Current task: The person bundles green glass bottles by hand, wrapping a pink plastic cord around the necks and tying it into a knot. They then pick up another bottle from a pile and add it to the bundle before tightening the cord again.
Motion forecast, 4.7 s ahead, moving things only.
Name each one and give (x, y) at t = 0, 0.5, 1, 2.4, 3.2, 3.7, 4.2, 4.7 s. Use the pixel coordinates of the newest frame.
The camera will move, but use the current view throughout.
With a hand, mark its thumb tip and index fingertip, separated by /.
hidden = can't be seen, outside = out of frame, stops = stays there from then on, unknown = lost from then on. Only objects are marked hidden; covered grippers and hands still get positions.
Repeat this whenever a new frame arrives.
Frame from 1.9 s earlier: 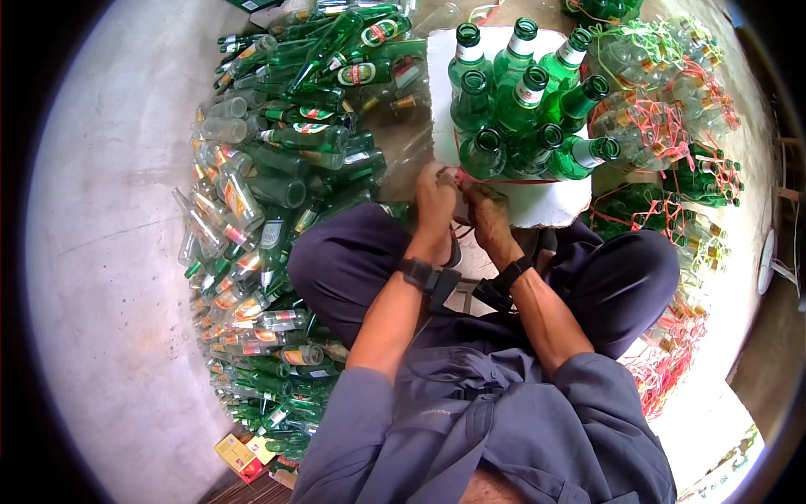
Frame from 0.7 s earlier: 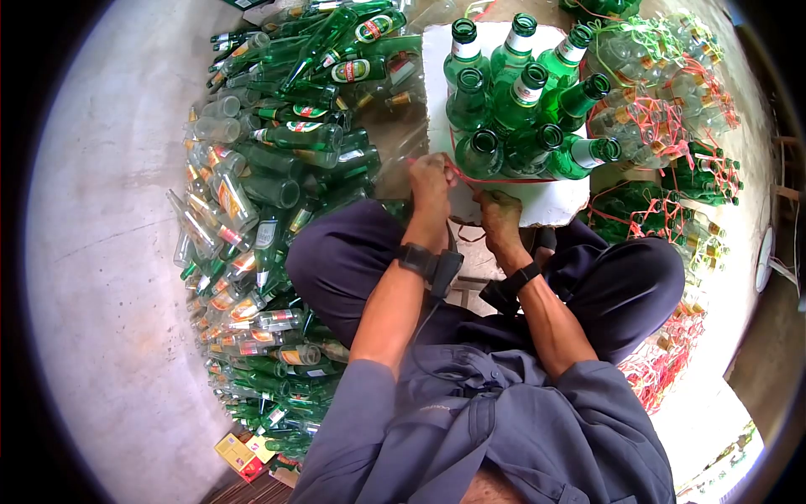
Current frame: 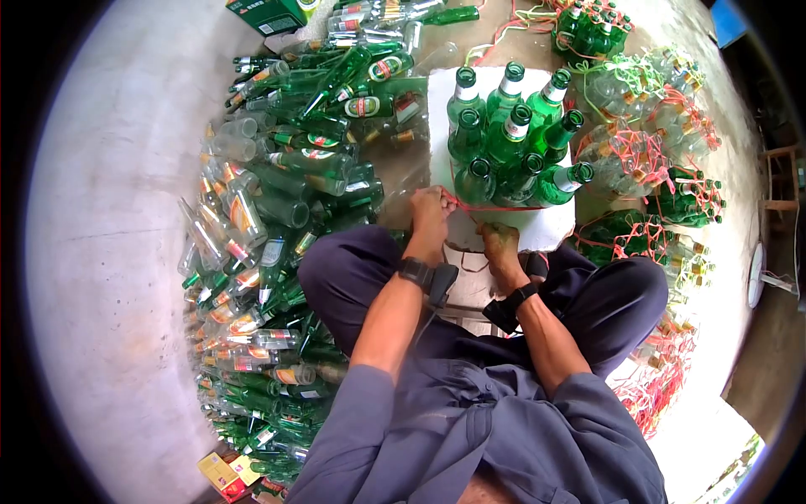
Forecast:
long pink plastic cord: hidden (485, 260) (504, 250) (502, 257) (465, 206) (478, 192) (495, 202) (502, 229)
short pink plastic cord: (469, 208) (471, 208) (500, 209) stops
left hand: (438, 183)/(443, 184) (430, 189)/(431, 184) (490, 250)/(489, 239) (486, 248)/(488, 244) (456, 214)/(477, 218) (484, 182)/(491, 158) (497, 174)/(487, 158) (496, 170)/(489, 158)
right hand: (484, 222)/(476, 230) (486, 235)/(486, 244) (525, 248)/(534, 252) (499, 288)/(495, 259) (479, 200)/(474, 215) (491, 208)/(483, 220) (513, 209)/(507, 224) (531, 266)/(537, 284)

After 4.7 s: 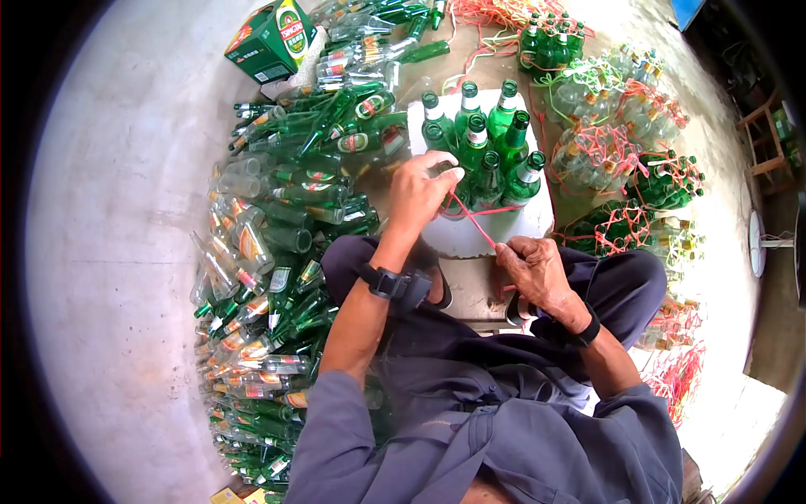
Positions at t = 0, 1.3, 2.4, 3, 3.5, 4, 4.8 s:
long pink plastic cord: (471, 217) (490, 220) (534, 179) (505, 193) (506, 73) (487, 93) (437, 196)
left hand: (459, 170)/(453, 162) (458, 172)/(448, 152) (575, 248)/(573, 235) (449, 220)/(462, 200) (447, 64)/(448, 65) (421, 98)/(420, 109) (445, 235)/(453, 250)
right hand: (499, 243)/(510, 261) (526, 235)/(525, 257) (579, 161)/(581, 165) (583, 144)/(574, 141) (588, 137)/(577, 119) (564, 125)/(555, 120) (547, 174)/(538, 179)

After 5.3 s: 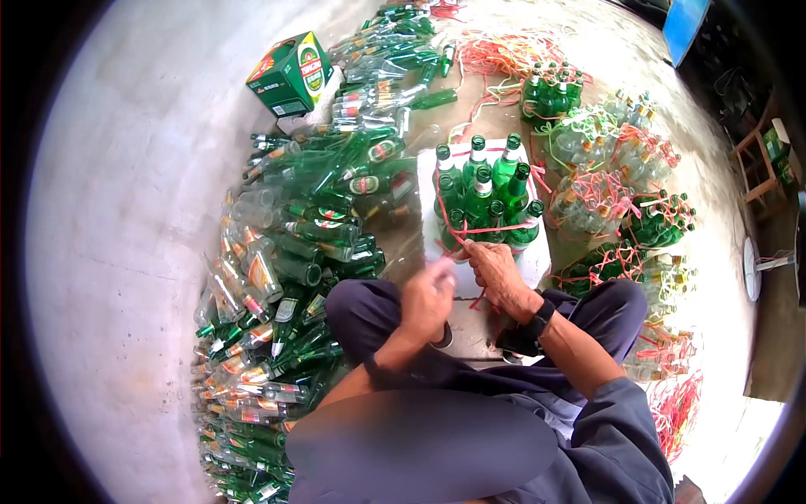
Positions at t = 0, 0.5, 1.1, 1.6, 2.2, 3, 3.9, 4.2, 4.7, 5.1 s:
long pink plastic cord: (456, 234) (491, 229) (490, 227) (489, 227) (486, 228) (483, 228) (474, 229) stops
left hand: (452, 275)/(450, 262) (472, 213)/(434, 176) (469, 211)/(436, 176) (468, 210)/(432, 177) (471, 207)/(432, 171) (458, 191)/(449, 157) (460, 192)/(460, 170) (451, 236)/(463, 200) (469, 232)/(456, 194) (470, 229)/(459, 195)
right hand: (466, 239)/(458, 253) (460, 253)/(465, 263) (473, 257)/(468, 274) (470, 250)/(470, 269) (466, 250)/(469, 269) (461, 266)/(459, 273) (471, 249)/(467, 270) (474, 248)/(468, 268) (476, 246)/(472, 265) (476, 242)/(471, 260)

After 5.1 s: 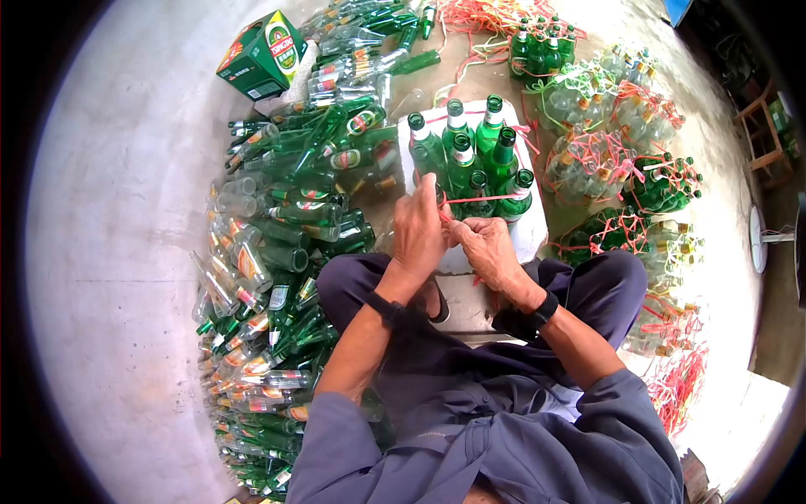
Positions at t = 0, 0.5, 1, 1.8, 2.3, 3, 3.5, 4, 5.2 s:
long pink plastic cord: (451, 207) (447, 207) (465, 203) (451, 220) (465, 203) (477, 200) (488, 196) (484, 196) (498, 189)
left hand: (449, 206)/(432, 169) (436, 207)/(434, 169) (452, 154)/(438, 126) (443, 156)/(428, 128) (443, 156)/(428, 132) (445, 159)/(432, 133) (447, 155)/(437, 138) (447, 162)/(438, 133) (487, 186)/(510, 174)
right hand: (456, 221)/(452, 241) (457, 221)/(456, 244) (453, 227)/(454, 250) (459, 246)/(464, 262) (481, 205)/(499, 217) (502, 177)/(505, 186) (501, 193)/(498, 215) (494, 187)/(486, 208) (495, 180)/(489, 187)

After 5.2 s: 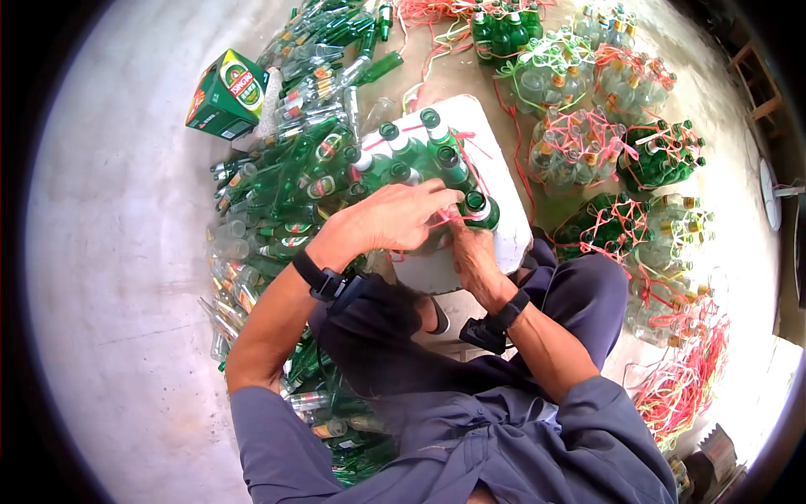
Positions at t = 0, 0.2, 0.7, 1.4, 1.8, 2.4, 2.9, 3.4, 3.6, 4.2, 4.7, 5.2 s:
long pink plastic cord: (451, 217) (451, 217) (450, 219) (445, 216) (444, 220) (430, 209) (427, 205) (432, 209) (432, 210) (448, 223) (461, 224) (473, 220)
left hand: (431, 220)/(458, 200) (423, 222)/(457, 202) (424, 222)/(453, 208) (411, 222)/(441, 191) (402, 204)/(433, 187) (378, 174)/(389, 163) (382, 154)/(388, 149) (382, 159)/(394, 156) (381, 172)/(398, 152) (441, 228)/(427, 173) (437, 224)/(426, 179) (438, 224)/(438, 198)
right hand: (448, 204)/(445, 211) (449, 206)/(446, 213) (455, 224)/(447, 243) (457, 221)/(455, 242) (448, 270)/(454, 283) (470, 227)/(453, 249) (461, 223)/(451, 241) (463, 231)/(460, 257) (466, 235)/(463, 258) (469, 240)/(475, 266) (488, 239)/(500, 259) (515, 219)/(535, 224)

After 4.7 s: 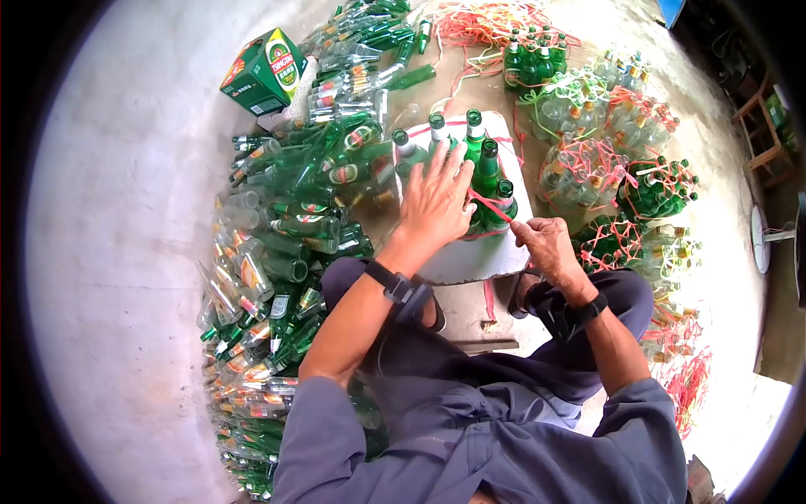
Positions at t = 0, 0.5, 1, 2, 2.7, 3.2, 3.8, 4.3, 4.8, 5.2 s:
long pink plastic cord: (491, 207) (506, 200) (529, 189) (523, 245) (558, 253) (557, 255) (560, 267) stops
left hand: (471, 203)/(469, 162) (473, 202)/(477, 179) (475, 198)/(477, 191) (475, 196)/(472, 190) (477, 193)/(476, 188) (475, 192)/(474, 188) stops
right hand: (513, 221)/(520, 242) (541, 202)/(555, 210) (569, 168)/(579, 177) (554, 288)/(564, 299) (606, 328)/(601, 318) (611, 335)/(613, 332) (568, 379)/(571, 383) (564, 407)/(570, 396) (561, 384)/(561, 391) (557, 394)/(557, 396)

